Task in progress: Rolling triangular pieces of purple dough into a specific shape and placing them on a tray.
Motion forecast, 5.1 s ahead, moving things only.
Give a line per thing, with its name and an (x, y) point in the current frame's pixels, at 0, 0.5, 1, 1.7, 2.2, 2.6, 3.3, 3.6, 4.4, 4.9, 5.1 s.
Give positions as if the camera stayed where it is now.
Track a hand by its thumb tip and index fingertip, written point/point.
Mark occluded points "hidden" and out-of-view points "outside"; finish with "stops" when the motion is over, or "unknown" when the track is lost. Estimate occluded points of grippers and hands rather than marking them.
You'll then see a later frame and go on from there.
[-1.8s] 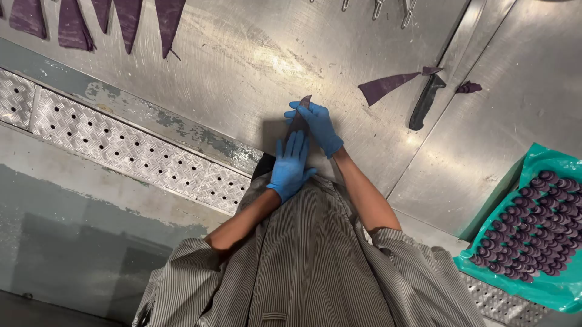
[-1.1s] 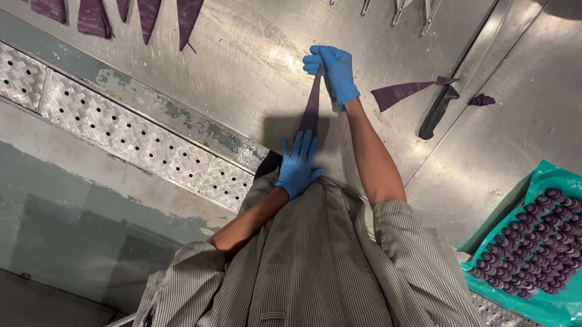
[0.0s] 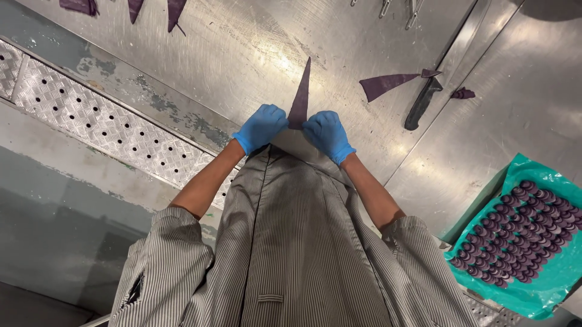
purple dough triangle: (299, 104) (297, 104) (294, 103) (297, 102) (298, 102) (298, 102) (299, 103) (300, 100) (316, 120) (300, 183) (289, 206)
left hand: (284, 127)/(280, 125) (290, 117)/(287, 106) (287, 130)/(281, 122) (290, 120)/(291, 110) (292, 124)/(292, 113) (293, 119)/(293, 110) (294, 118)/(296, 105) (296, 117)/(298, 106) (306, 123)/(321, 116) (287, 170)/(304, 155) (278, 190)/(295, 164)
right hand: (306, 131)/(305, 126) (304, 122)/(305, 120) (296, 130)/(301, 123) (298, 128)/(299, 123) (298, 121)/(299, 117) (297, 120)/(298, 110) (299, 117)/(301, 107) (299, 117)/(300, 104) (316, 119)/(331, 84) (301, 178)/(322, 142) (291, 196)/(319, 163)

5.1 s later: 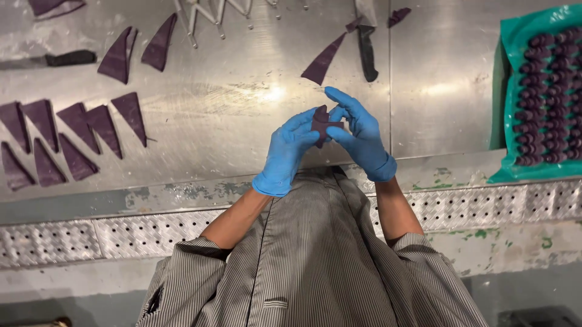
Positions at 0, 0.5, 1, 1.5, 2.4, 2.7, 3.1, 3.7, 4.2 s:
purple dough triangle: (321, 125) (398, 159) (498, 186) (578, 211) outside (579, 172) outside outside outside
purple dough triangle: (322, 62) (322, 62) (322, 62) (322, 62) (322, 62) (322, 62) (322, 62) (319, 55) (316, 74)
left hand: (316, 135)/(318, 111) (376, 165)/(385, 142) (445, 180)/(452, 161) (508, 201)/(516, 185) (486, 166)/(473, 147) (422, 143)/(419, 136) (360, 119)/(363, 131) (297, 75)/(286, 65) (322, 94)/(318, 83)
right hand: (328, 133)/(330, 91) (384, 163)/(401, 126) (469, 186)/(497, 152) (527, 210)/(551, 181) (536, 192)/(552, 181) (549, 176)/(552, 166) (549, 174)/(555, 166) (544, 159)/(568, 149) (348, 91)/(322, 104)

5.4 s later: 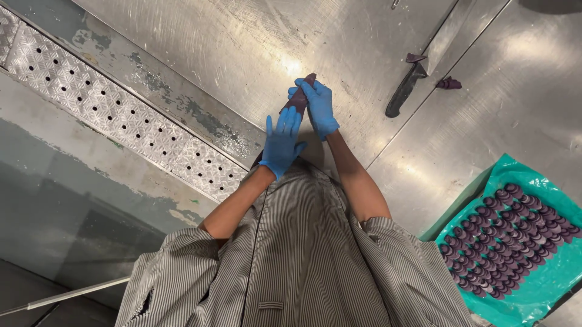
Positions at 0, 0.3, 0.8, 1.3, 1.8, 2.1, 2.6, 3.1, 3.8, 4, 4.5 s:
purple dough triangle: (299, 97) (302, 91) (321, 95) (321, 95) (313, 97) (310, 94) (308, 89) stops
left hand: (306, 144)/(297, 112) (310, 145)/(301, 115) (301, 157)/(307, 125) (292, 120)/(296, 110) (290, 119)/(287, 115) (295, 115)/(293, 107) (291, 124)/(293, 114) (298, 116)/(295, 108) (298, 113)/(296, 107) (298, 113)/(299, 102) (299, 111)/(300, 98)
right hand: (304, 83)/(297, 81) (311, 64)/(304, 65) (339, 52)/(340, 40) (315, 124)/(317, 116) (312, 126)/(315, 120) (309, 117)/(313, 111) (310, 124)/(310, 112) (303, 114)/(311, 110) (302, 114)/(306, 103) stops

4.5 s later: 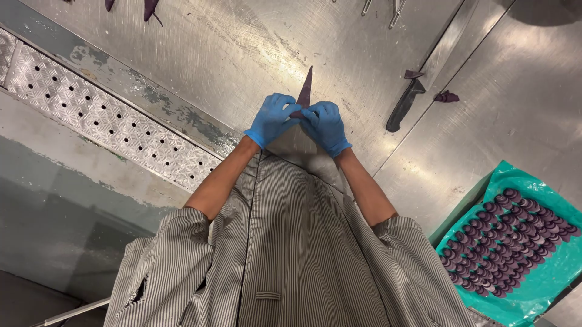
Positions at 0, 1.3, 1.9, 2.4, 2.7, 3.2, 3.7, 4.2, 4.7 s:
purple dough triangle: (302, 103) (315, 105) (291, 156) (300, 193) (337, 225) (410, 282) (424, 284) (394, 257) (390, 242)
left hand: (297, 121)/(298, 108) (306, 105)/(311, 95) (278, 156)/(294, 137) (289, 195)/(310, 182) (321, 236)/(343, 218) (399, 282)/(416, 266) (416, 276)/(420, 269) (374, 214)/(377, 199) (351, 188)/(353, 178)
right hand: (301, 119)/(303, 109) (312, 112)/(326, 86) (296, 168)/(320, 136) (301, 208)/(336, 186) (334, 239)/(370, 226) (408, 293)/(437, 287) (429, 301)/(445, 283) (387, 254)/(401, 257) (389, 248)/(393, 243)

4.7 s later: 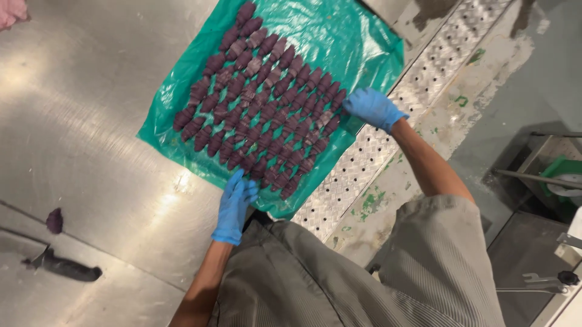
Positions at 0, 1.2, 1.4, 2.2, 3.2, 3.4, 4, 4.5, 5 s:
purple dough triangle: outside outside outside outside outside outside outside (126, 275) (111, 284)
purple dough triangle: hidden hidden hidden (85, 313) (121, 244) (123, 211) (115, 203) stops
left hand: (241, 184)/(242, 171) (119, 272)/(129, 265) (84, 311)/(72, 317) (77, 315)/(81, 318) (109, 295)/(109, 286) (110, 306)/(109, 294) (145, 268)/(146, 263) (201, 226)/(191, 229) (214, 236)/(181, 232)
right hand: (354, 108)/(348, 103) (208, 187)/(201, 179) (176, 214)/(166, 210) (113, 302)/(102, 294) (130, 232)/(124, 243) (119, 197)/(113, 207) (176, 221)/(184, 218) (149, 230)/(152, 230) (150, 231)/(152, 233)

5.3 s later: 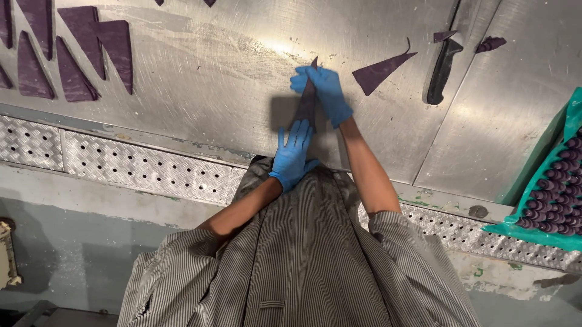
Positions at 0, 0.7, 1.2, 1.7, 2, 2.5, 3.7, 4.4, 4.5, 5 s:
purple dough triangle: (306, 104) (302, 104) (300, 102) (300, 99) (299, 102) (298, 95) stops
left hand: (320, 162)/(310, 127) (281, 138)/(282, 122) (280, 124)/(282, 119) (293, 115)/(294, 100) (283, 130)/(289, 120) (292, 121)/(288, 117) (290, 118)/(291, 110) (293, 117)/(293, 106) (292, 116)/(293, 104) (293, 113)/(293, 101)
right hand: (308, 69)/(298, 69) (318, 130)/(318, 116) (311, 125)/(310, 120) (305, 119)/(310, 112) (308, 132)/(307, 121) (299, 123)/(305, 117) (299, 120)/(300, 111) (299, 115)/(299, 104) (297, 117)/(298, 105) (299, 113)/(299, 98)

